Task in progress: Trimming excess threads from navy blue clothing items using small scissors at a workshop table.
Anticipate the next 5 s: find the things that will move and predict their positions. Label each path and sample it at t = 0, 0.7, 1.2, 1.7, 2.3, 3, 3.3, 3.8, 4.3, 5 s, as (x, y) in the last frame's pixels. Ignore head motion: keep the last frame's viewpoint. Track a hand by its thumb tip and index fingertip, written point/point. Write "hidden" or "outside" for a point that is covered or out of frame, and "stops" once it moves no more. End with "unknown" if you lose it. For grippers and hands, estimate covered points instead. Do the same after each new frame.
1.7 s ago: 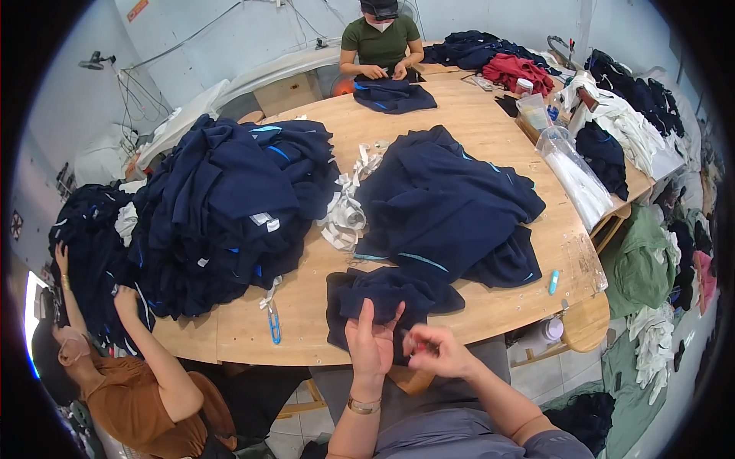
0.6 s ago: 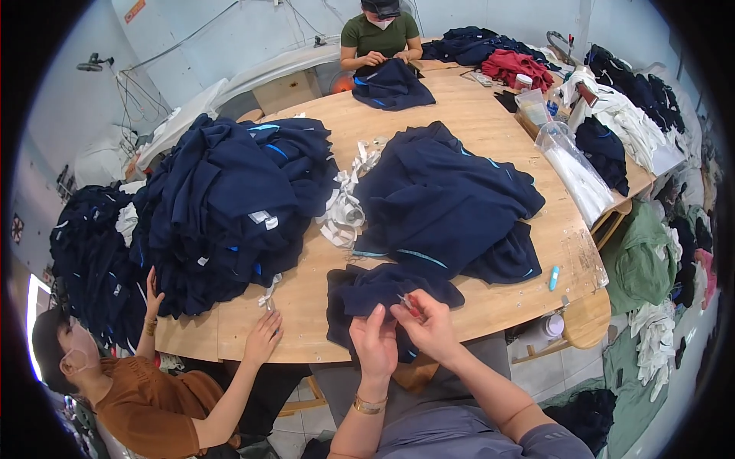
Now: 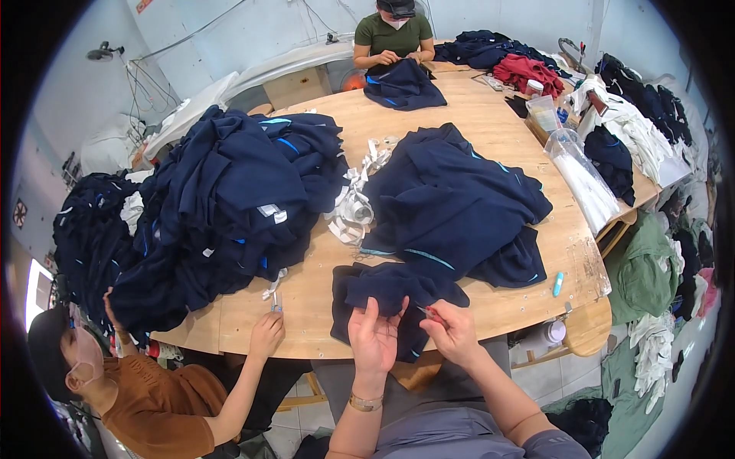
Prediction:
small red thread snips: (433, 316) (415, 313) (418, 316) (415, 315) (410, 325) (408, 315) (407, 312) (412, 308) (411, 309) (429, 302)
left hand: (366, 299)/(378, 286) (374, 303)/(385, 292) (368, 300)/(379, 290) (369, 303)/(381, 293) (370, 303)/(375, 291) (365, 303)/(368, 290) (367, 304)/(369, 291) (366, 305)/(367, 289) (366, 307)/(369, 291) (388, 311)/(378, 294)
right hand: (413, 328)/(429, 322) (403, 324)/(424, 315) (404, 327)/(426, 319) (401, 326)/(422, 318) (401, 318)/(402, 305) (397, 324)/(418, 322) (396, 322)/(416, 321) (400, 316)/(417, 318) (400, 319)/(419, 314) (404, 311)/(412, 308)

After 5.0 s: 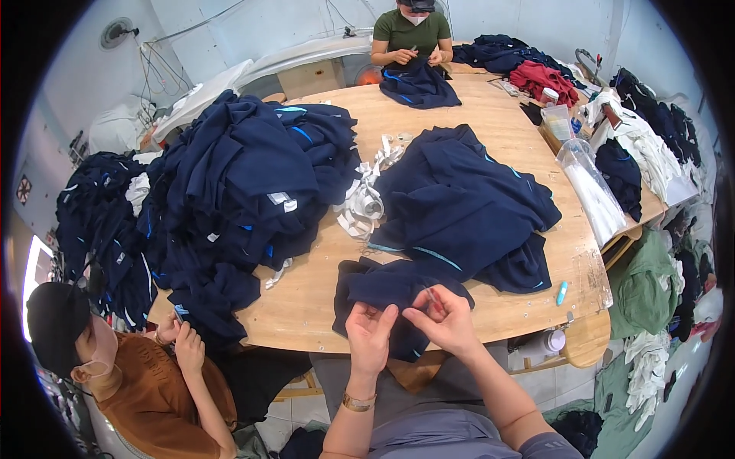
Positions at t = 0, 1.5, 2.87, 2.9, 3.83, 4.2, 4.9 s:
navy blue garment: (394, 291) (372, 294) (398, 291) stops
small red thread snips: (435, 302) (450, 277) (434, 298) (429, 301) (428, 312) (421, 309) (421, 310)
left hand: (394, 308)/(385, 290) (412, 299)/(406, 284) (394, 313)/(387, 288) (394, 314)/(386, 290) (376, 305)/(381, 287) (379, 303)/(380, 289) (382, 306)/(379, 291)
right hand: (410, 309)/(418, 306) (432, 301)/(434, 290) (418, 308)/(427, 308) (412, 310)/(421, 311) (414, 320)/(434, 317) (408, 323)/(429, 314) (410, 322)/(431, 309)

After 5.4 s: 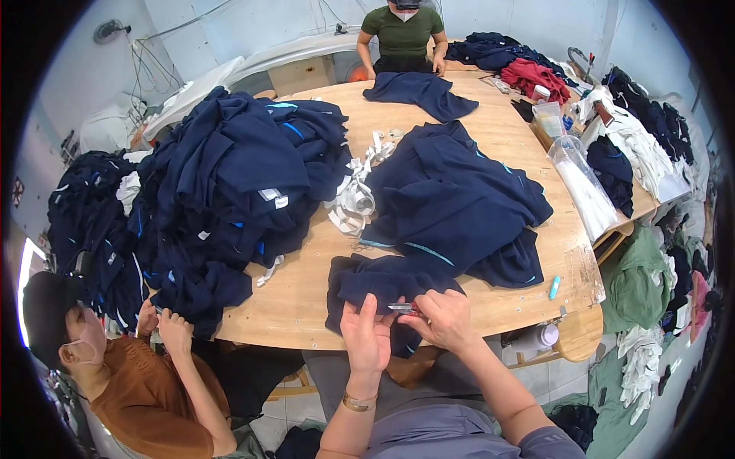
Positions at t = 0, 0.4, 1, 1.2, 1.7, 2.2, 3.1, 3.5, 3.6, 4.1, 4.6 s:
small red thread snips: (410, 309) (404, 318) (422, 302) (413, 309) (434, 289) (465, 280) (414, 306) (410, 306) (413, 306) (413, 305) (419, 325)
left hand: (367, 297)/(372, 284) (365, 300)/(369, 286) (373, 299)/(370, 282) (372, 298)/(371, 283) (372, 299)/(370, 281) (365, 299)/(368, 281) (369, 299)/(373, 282) (377, 302)/(370, 286) (379, 303)/(371, 286) (379, 298)/(386, 293) (369, 296)/(377, 285)
right hand: (400, 320)/(420, 308) (390, 326)/(409, 306) (409, 312)/(428, 306) (401, 321)/(424, 314) (415, 302)/(425, 302) (447, 294)/(445, 303) (403, 317)/(424, 310) (400, 317)/(421, 310) (401, 317)/(422, 309) (404, 305)/(411, 292) (400, 346)/(418, 326)

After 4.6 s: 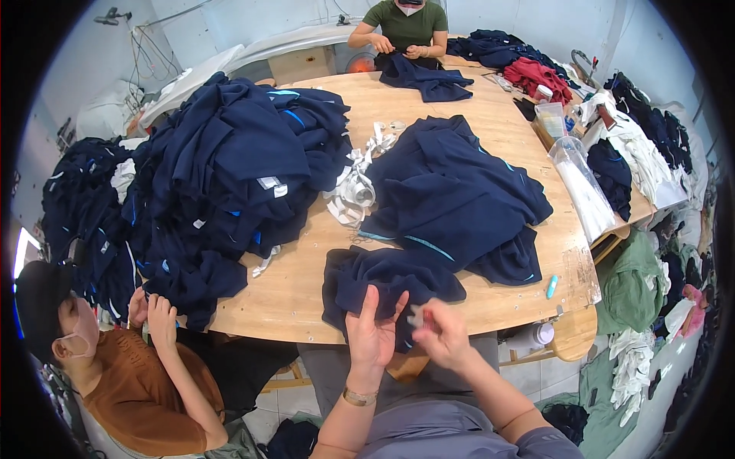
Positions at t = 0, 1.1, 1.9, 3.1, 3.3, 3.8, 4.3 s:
small red thread snips: (419, 319) (436, 283) (416, 301) (441, 312) (428, 303) (425, 287) (487, 252)
left hand: (369, 288)/(377, 277) (377, 290)/(381, 281) (374, 292)/(381, 283) (391, 295)/(387, 279) (378, 291)/(386, 280) (381, 303)/(390, 290) (387, 294)/(389, 287)
right hand: (400, 340)/(418, 320) (420, 297)/(432, 294) (408, 317)/(408, 317) (433, 318)/(431, 317) (420, 313)/(431, 310) (407, 294)/(421, 302) (487, 252)/(470, 267)

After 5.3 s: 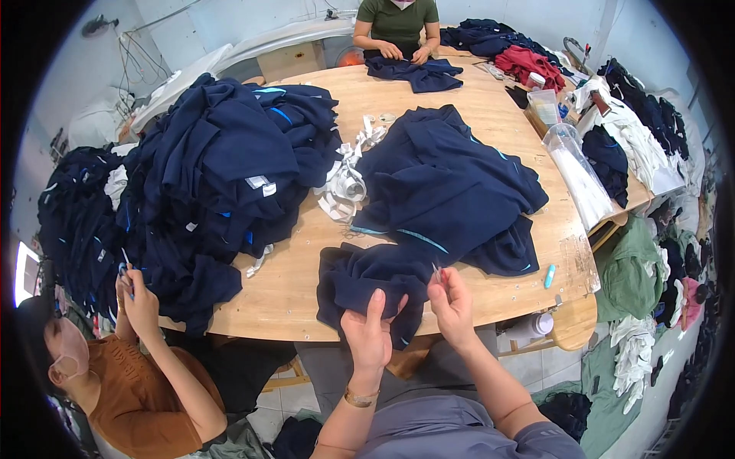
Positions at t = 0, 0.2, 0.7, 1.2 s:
small red thread snips: (439, 279) (418, 291) (423, 280) (418, 281)
right hand: (421, 286)/(428, 289) (407, 294)/(408, 286) (406, 287)/(407, 287) (401, 289)/(405, 290)

